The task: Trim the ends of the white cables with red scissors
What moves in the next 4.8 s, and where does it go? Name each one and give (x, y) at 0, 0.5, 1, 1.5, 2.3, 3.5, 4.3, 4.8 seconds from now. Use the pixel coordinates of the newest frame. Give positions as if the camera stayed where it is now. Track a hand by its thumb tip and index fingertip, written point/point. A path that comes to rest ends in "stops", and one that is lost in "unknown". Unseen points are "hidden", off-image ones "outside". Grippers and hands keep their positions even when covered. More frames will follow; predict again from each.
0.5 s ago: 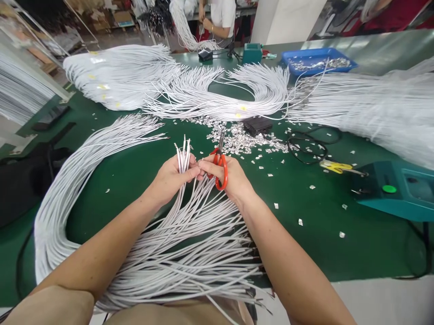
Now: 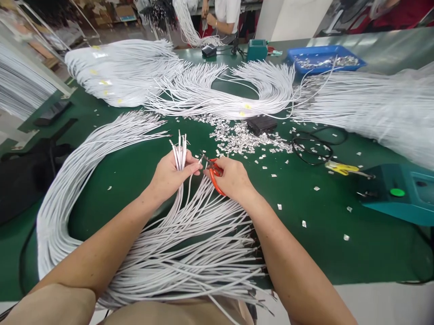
red scissors: (212, 169) (213, 170) (211, 171) (226, 162) (223, 163) (227, 161) (216, 169) (215, 169)
small bunch of white cables: (180, 164) (182, 164) (179, 165) (185, 167) (185, 168) (189, 167) (183, 166) (182, 165)
left hand: (201, 164)/(192, 160) (203, 165)/(193, 162) (203, 163)/(190, 161) (203, 170)/(195, 164) (205, 168)/(192, 168) (209, 170)/(194, 168) (203, 167)/(193, 162) (202, 164)/(192, 162)
right hand: (209, 171)/(218, 177) (213, 172)/(218, 177) (210, 171)/(216, 179) (207, 161)/(206, 161) (208, 159)/(207, 160) (209, 156)/(207, 157) (216, 170)/(222, 177) (212, 170)/(220, 177)

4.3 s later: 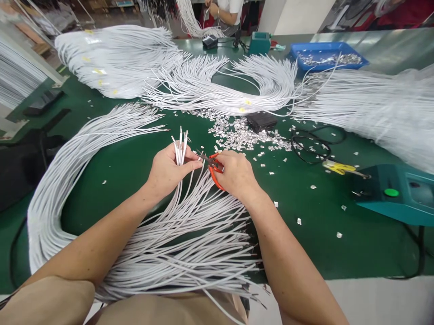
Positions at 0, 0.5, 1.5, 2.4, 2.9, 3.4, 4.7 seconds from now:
red scissors: (214, 165) (213, 165) (225, 158) (227, 159) (228, 156) (227, 156) (227, 160)
left hand: (200, 163)/(190, 158) (200, 160)/(190, 157) (201, 163)/(193, 160) (204, 162)/(196, 154) (198, 155)/(200, 151) (205, 161)/(186, 164) (201, 160)/(190, 154)
right hand: (214, 166)/(220, 174) (210, 166)/(217, 173) (206, 157)/(205, 156) (214, 153)/(214, 157) (218, 149)/(217, 154) (206, 152)/(206, 155) (213, 154)/(215, 159)

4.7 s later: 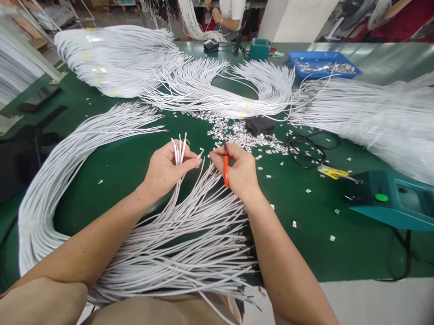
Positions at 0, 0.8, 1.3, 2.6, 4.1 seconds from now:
red scissors: (226, 162) (237, 156) (219, 161) (212, 168) (238, 154)
small bunch of white cables: (180, 162) (185, 165) (185, 165) (179, 162) (190, 165)
left hand: (200, 162)/(189, 156) (202, 165)/(197, 160) (203, 169)/(194, 160) (199, 165)/(190, 160) (206, 167)/(203, 162)
right hand: (212, 156)/(214, 161) (228, 144)/(228, 148) (204, 159)/(202, 159) (208, 168)/(216, 175) (227, 150)/(226, 154)

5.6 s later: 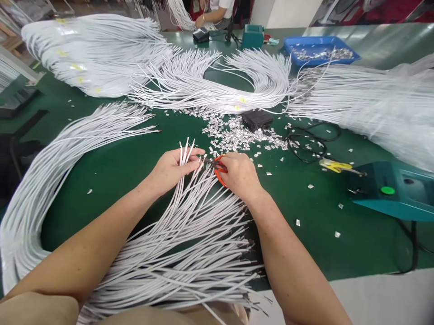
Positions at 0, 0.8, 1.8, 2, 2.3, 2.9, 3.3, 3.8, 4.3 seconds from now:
red scissors: (218, 167) (229, 160) (217, 166) (216, 166) (215, 167) (215, 167) (225, 161) stops
right hand: (222, 166)/(223, 173) (214, 153)/(217, 160) (219, 163)/(222, 172) (219, 163)/(221, 172) (220, 165)/(223, 173) (225, 165)/(225, 175) (205, 159)/(206, 164) (207, 154)/(209, 159) (203, 158)/(206, 162)

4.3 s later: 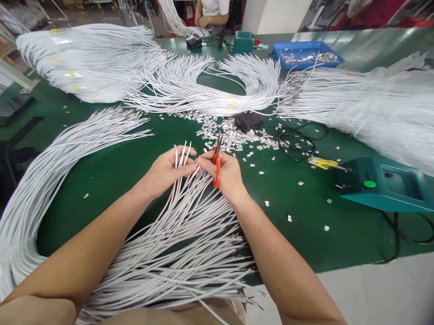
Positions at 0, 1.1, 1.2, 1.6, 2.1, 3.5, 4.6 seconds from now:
red scissors: (217, 162) (209, 164) (209, 165) (209, 166) (221, 161) (207, 165) (209, 165)
left hand: (199, 166)/(196, 154) (196, 161)/(194, 156) (196, 161)/(194, 157) (195, 161)/(194, 157) (195, 162)/(195, 158) (191, 156)/(193, 156) (194, 158)/(193, 157)
right hand: (195, 158)/(199, 162) (206, 164)/(215, 173) (207, 163)/(215, 172) (205, 164)/(212, 173) (205, 157)/(207, 161) (202, 165)/(211, 172) (201, 164)/(208, 170)

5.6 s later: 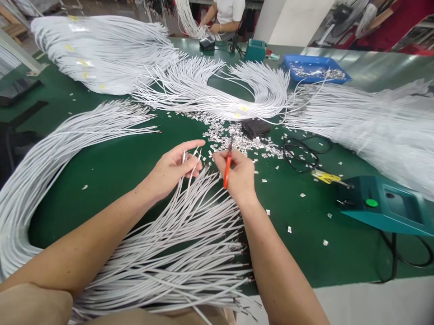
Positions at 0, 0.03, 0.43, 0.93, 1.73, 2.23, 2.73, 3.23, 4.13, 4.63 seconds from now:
red scissors: (229, 162) (223, 167) (224, 166) (215, 168) (216, 169) (230, 161) (239, 160) (213, 167) (229, 162) (227, 162)
left hand: (200, 157)/(203, 143) (200, 157)/(204, 143) (202, 160)/(205, 149) (202, 160)/(205, 154) (203, 160)/(205, 156) (204, 164)/(209, 155) (201, 158)/(205, 155) (204, 162)/(200, 159) (205, 164)/(203, 162) (207, 165)/(205, 156)
right hand: (218, 155)/(219, 161) (214, 158)/(216, 165) (215, 159)/(213, 162) (221, 164)/(219, 172) (216, 168)/(222, 177) (212, 156)/(211, 164) (221, 153)/(223, 152) (211, 169)/(220, 178) (211, 157)/(210, 159) (208, 160)/(209, 163)

